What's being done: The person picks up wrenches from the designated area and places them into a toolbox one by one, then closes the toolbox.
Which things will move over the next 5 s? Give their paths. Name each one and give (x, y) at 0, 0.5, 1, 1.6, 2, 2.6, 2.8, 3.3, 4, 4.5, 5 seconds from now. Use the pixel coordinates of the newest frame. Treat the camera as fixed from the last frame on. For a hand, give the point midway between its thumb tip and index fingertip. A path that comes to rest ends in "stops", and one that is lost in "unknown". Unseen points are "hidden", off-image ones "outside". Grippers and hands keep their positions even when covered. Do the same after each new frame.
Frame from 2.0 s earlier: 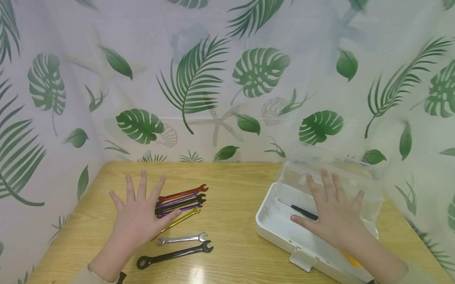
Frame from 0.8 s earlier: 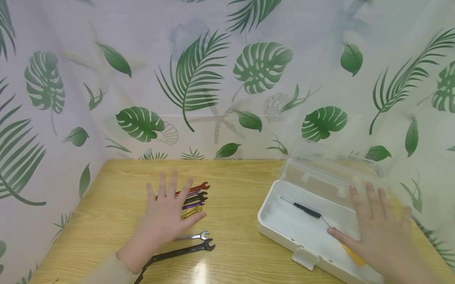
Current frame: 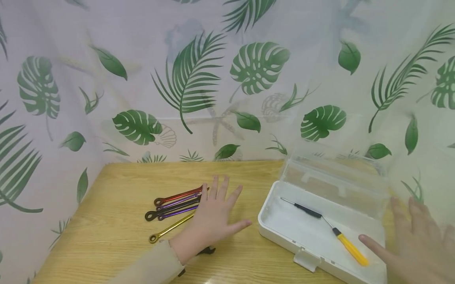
white toolbox with clear lid: (323, 223) (323, 223) (323, 223) (325, 224) (317, 221) (305, 217) (301, 215) (297, 213) (290, 210) (287, 212) (280, 214)
left hand: (252, 198) (273, 201) (280, 201) (280, 204) (273, 207) (262, 209) (260, 210) (257, 210) (254, 215) unknown
right hand: (373, 207) (377, 224) (364, 236) (360, 236) (354, 231) (345, 224) (341, 222) (336, 217) (332, 213) (329, 215) (324, 221)

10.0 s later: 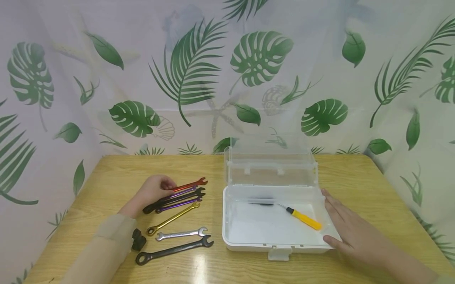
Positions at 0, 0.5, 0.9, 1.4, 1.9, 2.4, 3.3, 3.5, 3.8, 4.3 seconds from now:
red wrench: (182, 187) (182, 187) (182, 185) (182, 176) (194, 171) (218, 173) (263, 182) (269, 184) (273, 189) (273, 194)
left hand: (187, 186) (186, 186) (186, 183) (185, 176) (195, 171) (216, 174) (256, 179) (261, 180) (266, 184) (267, 188)

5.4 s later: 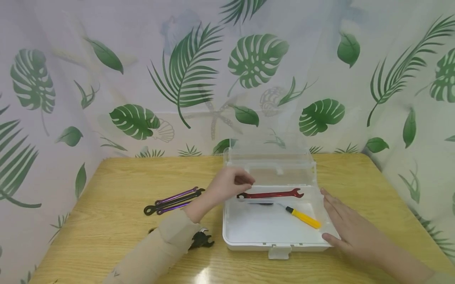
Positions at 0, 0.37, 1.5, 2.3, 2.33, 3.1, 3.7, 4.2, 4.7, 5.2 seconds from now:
small purple wrench: (178, 195) (178, 195) (178, 195) (178, 195) (178, 195) (178, 195) (186, 192) (186, 192) (184, 190) (183, 181)
left hand: (257, 181) (256, 180) (204, 172) (188, 183) (188, 183) (189, 190) (189, 191) (189, 191) (188, 189) (187, 180)

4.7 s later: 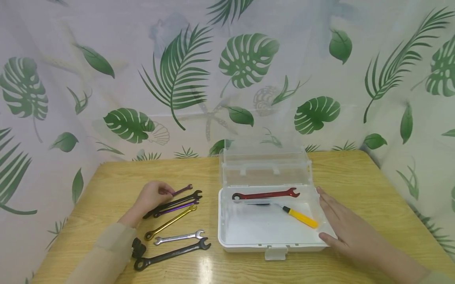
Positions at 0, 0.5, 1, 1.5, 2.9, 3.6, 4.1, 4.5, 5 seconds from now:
small purple wrench: (177, 192) (175, 184) (182, 173) (204, 175) (265, 192) (267, 197) (262, 198) stops
left hand: (184, 191) (183, 182) (189, 173) (209, 174) (263, 186) (265, 191) (262, 188) (258, 185) (245, 181)

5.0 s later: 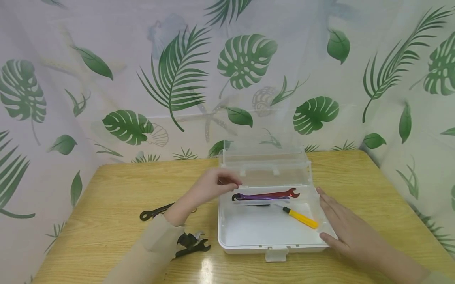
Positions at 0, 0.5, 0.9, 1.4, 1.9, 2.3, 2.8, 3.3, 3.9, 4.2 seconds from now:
left hand: (245, 182) (224, 181) (209, 181) (193, 180) (186, 186) (187, 191) (188, 196) (188, 199) stops

